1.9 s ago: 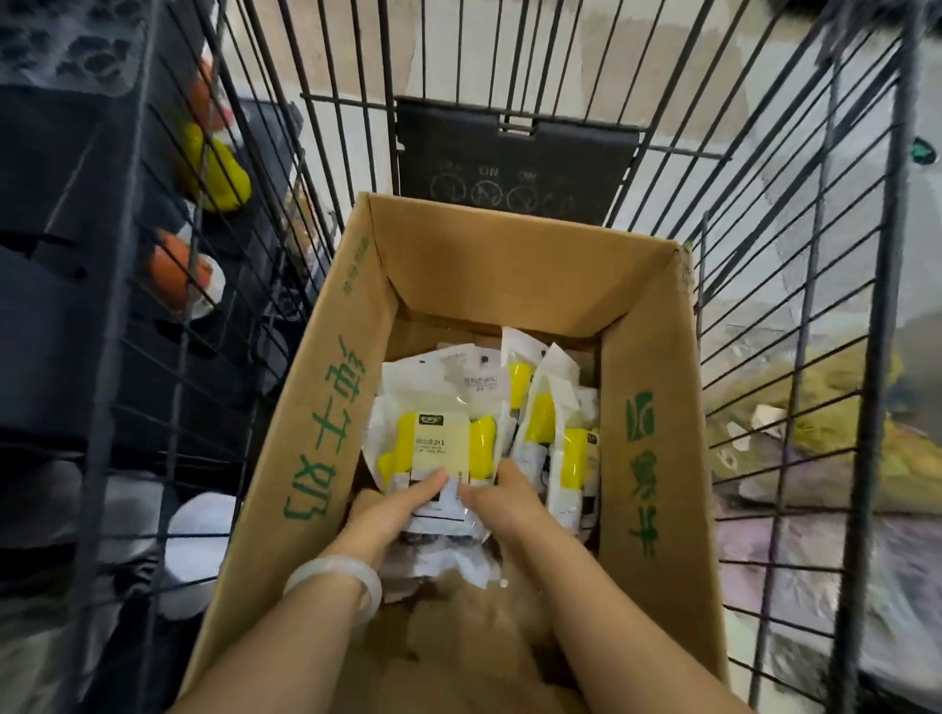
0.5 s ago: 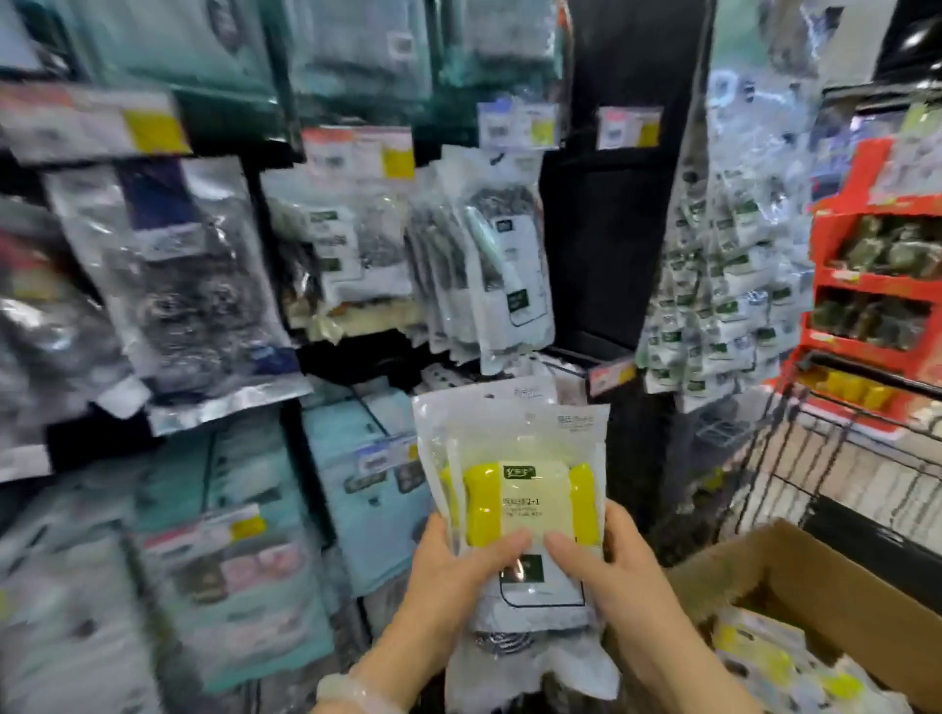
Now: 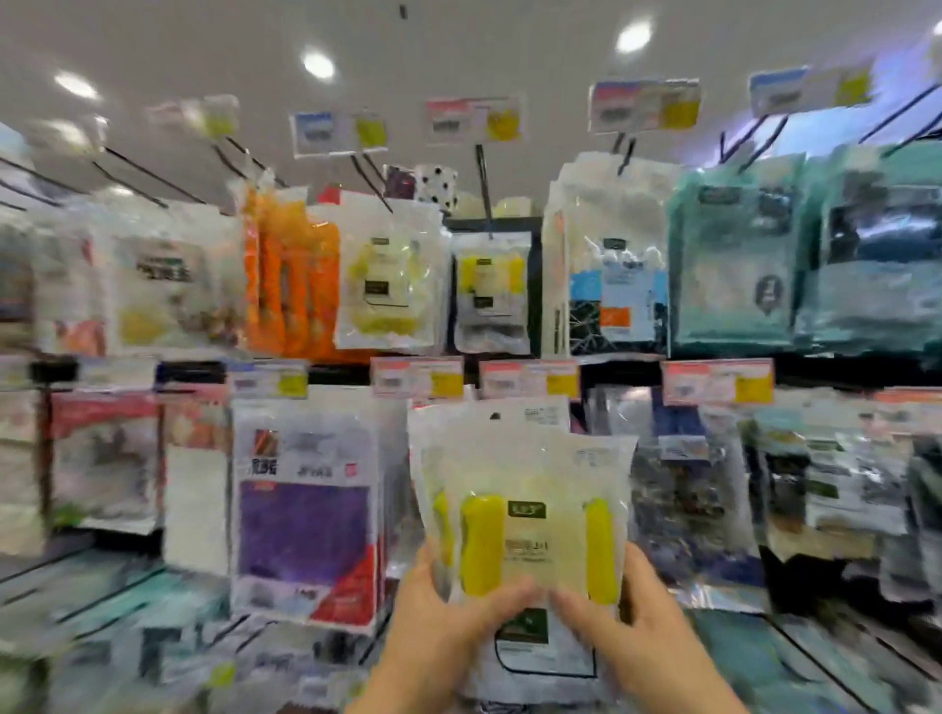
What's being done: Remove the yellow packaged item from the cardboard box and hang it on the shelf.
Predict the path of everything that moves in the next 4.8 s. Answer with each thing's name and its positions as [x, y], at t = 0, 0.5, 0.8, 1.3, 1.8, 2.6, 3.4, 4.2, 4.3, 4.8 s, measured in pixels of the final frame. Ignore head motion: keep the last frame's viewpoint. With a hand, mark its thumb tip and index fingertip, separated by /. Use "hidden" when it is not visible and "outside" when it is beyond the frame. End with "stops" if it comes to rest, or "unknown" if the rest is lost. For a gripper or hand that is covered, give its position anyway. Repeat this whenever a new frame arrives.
yellow and white scourer pack: [537, 574] [393, 351] [420, 318] [487, 264] [484, 234] [450, 232] hidden hidden hidden hidden
yellow and white scourer pack: [442, 515] [293, 295] [313, 254] [343, 314] [325, 315] [365, 305] [464, 239] [462, 255] [457, 258] [443, 276]
left hand: [548, 620]/[500, 535] [380, 344]/[385, 318] [359, 235]/[388, 277] [315, 273]/[321, 313] [285, 268]/[301, 311] [336, 261]/[356, 293] [437, 221]/[421, 175] [451, 294]/[442, 248] [464, 301]/[451, 243] [637, 396]/[647, 305]
right hand: [543, 601]/[560, 542] [403, 325]/[438, 290] [430, 269]/[442, 231] [481, 225]/[509, 191] [478, 190]/[513, 159] [415, 239]/[442, 229] [499, 190]/[505, 152] [466, 280]/[465, 284] [469, 286]/[472, 275] [660, 391]/[669, 340]

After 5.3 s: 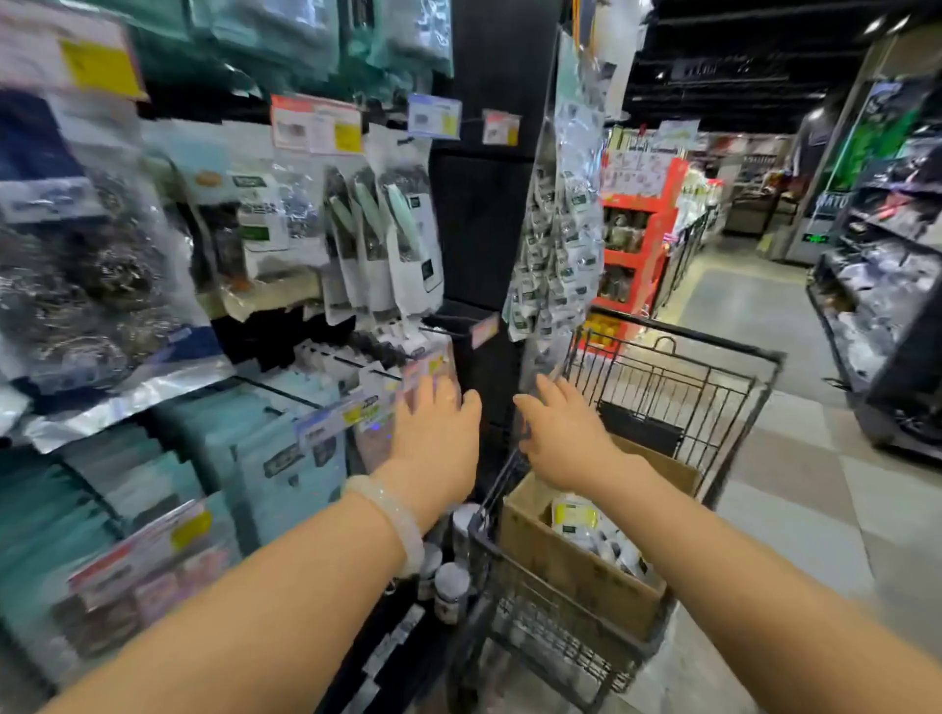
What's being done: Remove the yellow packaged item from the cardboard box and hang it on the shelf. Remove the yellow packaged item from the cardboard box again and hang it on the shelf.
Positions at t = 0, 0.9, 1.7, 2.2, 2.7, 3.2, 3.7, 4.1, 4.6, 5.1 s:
yellow and white scourer pack: hidden [636, 500] [633, 546] [614, 525] [599, 538] [593, 520] [627, 454] [578, 448] outside hidden
yellow and white scourer pack: hidden hidden [632, 518] [614, 494] hidden hidden hidden hidden hidden hidden
left hand: [455, 450]/[470, 382] [587, 488]/[588, 469] [644, 540]/[627, 533] [622, 516]/[608, 513] [601, 531]/[593, 528] [597, 519]/[578, 506] [629, 452]/[610, 438] [578, 451]/[546, 421] outside unknown
right hand: [518, 437]/[513, 385] [630, 514]/[636, 503] [654, 526]/[644, 543] [621, 501]/[623, 544] [601, 518]/[606, 547] [595, 506]/[602, 521] [639, 446]/[638, 441] [598, 446]/[593, 424] outside unknown

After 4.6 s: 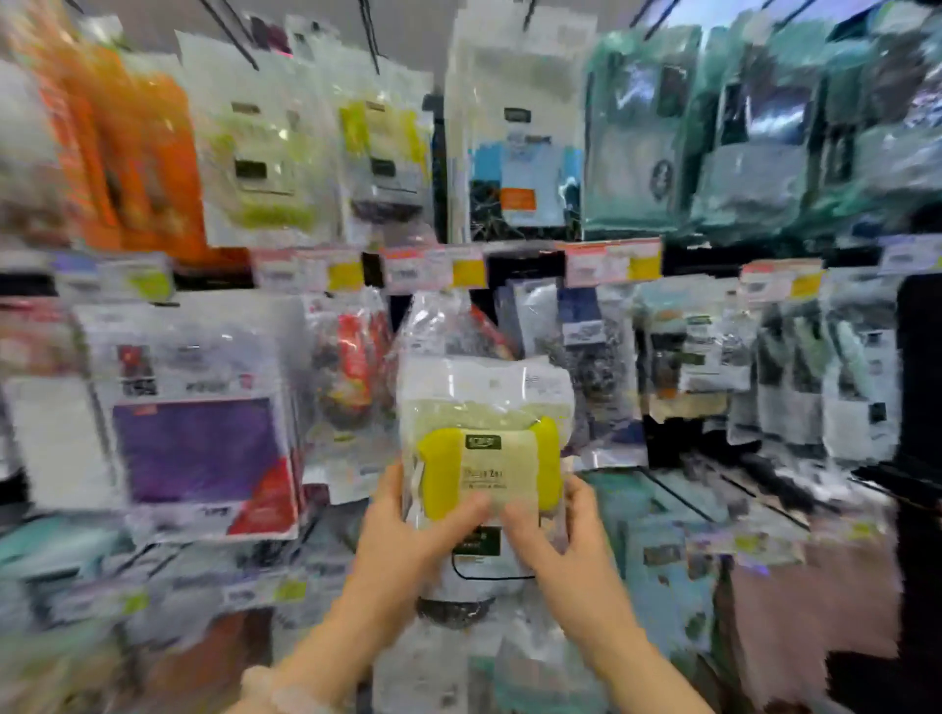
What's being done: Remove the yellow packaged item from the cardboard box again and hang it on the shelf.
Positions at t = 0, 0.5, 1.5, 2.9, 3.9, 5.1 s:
yellow and white scourer pack: [486, 493] [152, 248] [357, 90] [324, 36] hidden hidden
yellow and white scourer pack: hidden hidden [229, 138] [284, 164] [362, 104] [359, 109]
left hand: [500, 513]/[448, 454] [166, 248]/[188, 215] [166, 89]/[187, 101] [229, 109]/[241, 109] [314, 72]/[298, 23] [326, 108]/[290, 34]
right hand: [513, 512]/[532, 468] [150, 237]/[231, 224] [356, 52]/[387, 55] [311, 60]/[327, 74] [393, 55]/[403, 3] [374, 90]/[386, 29]

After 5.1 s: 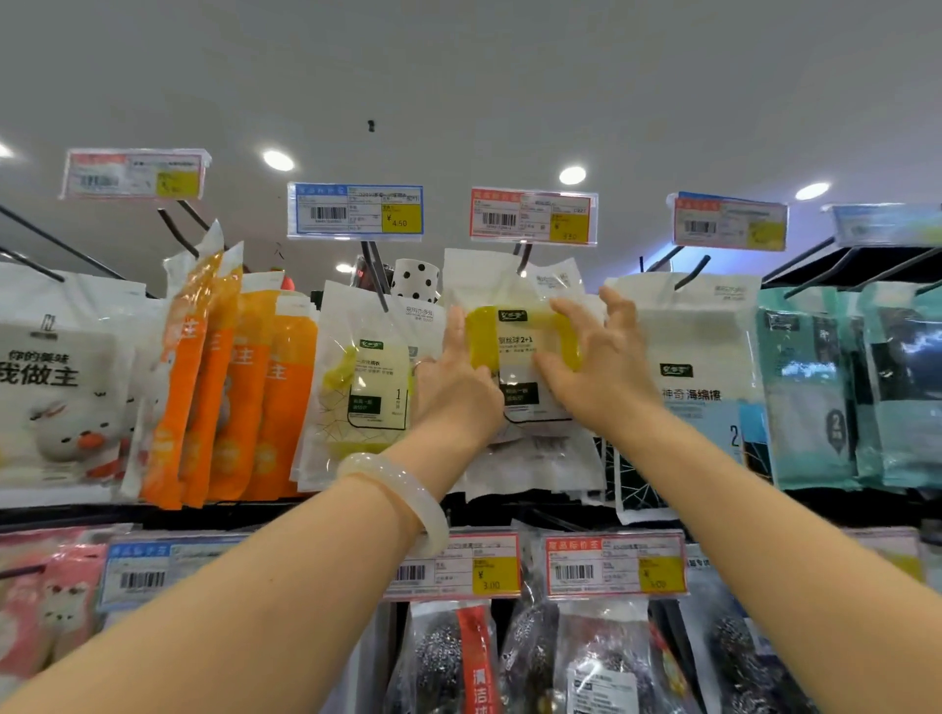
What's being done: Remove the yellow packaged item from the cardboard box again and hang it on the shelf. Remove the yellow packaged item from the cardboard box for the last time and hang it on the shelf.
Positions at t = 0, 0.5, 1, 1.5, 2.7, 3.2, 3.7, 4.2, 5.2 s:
yellow and white scourer pack: [523, 368] [503, 378] stops
left hand: [480, 363]/[453, 296] [487, 441]/[471, 389] [864, 563]/[842, 444] outside unknown
right hand: [535, 348]/[550, 295] [499, 436]/[500, 422] [858, 533]/[847, 460] unknown

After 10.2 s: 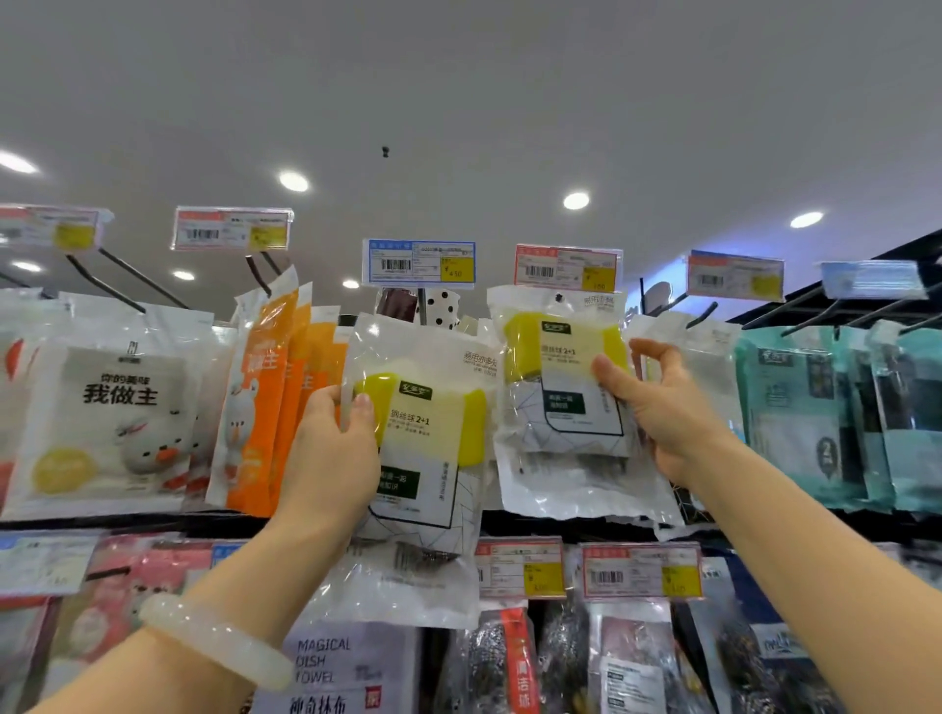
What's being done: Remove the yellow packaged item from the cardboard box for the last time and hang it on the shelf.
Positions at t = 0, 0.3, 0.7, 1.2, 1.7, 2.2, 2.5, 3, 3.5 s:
yellow and white scourer pack: [571, 400] [569, 401] [549, 406] [580, 396] hidden hidden hidden hidden hidden
yellow and white scourer pack: [412, 464] [389, 460] [383, 454] [487, 444] [573, 401] [573, 390] [558, 402] stops
left hand: [358, 384]/[369, 384] [328, 380]/[340, 379] [323, 377]/[340, 377] [420, 373]/[428, 368] [531, 384]/[517, 316] [532, 370]/[524, 304] [520, 384]/[520, 322] [546, 460]/[536, 365] [552, 487]/[513, 390]
right hand: [593, 360]/[621, 343] [585, 356]/[603, 343] [520, 385]/[527, 360] [524, 407]/[556, 350] [606, 361]/[607, 318] [601, 346]/[604, 308] [585, 370]/[588, 327] [550, 417]/[557, 360] [565, 453]/[581, 392]

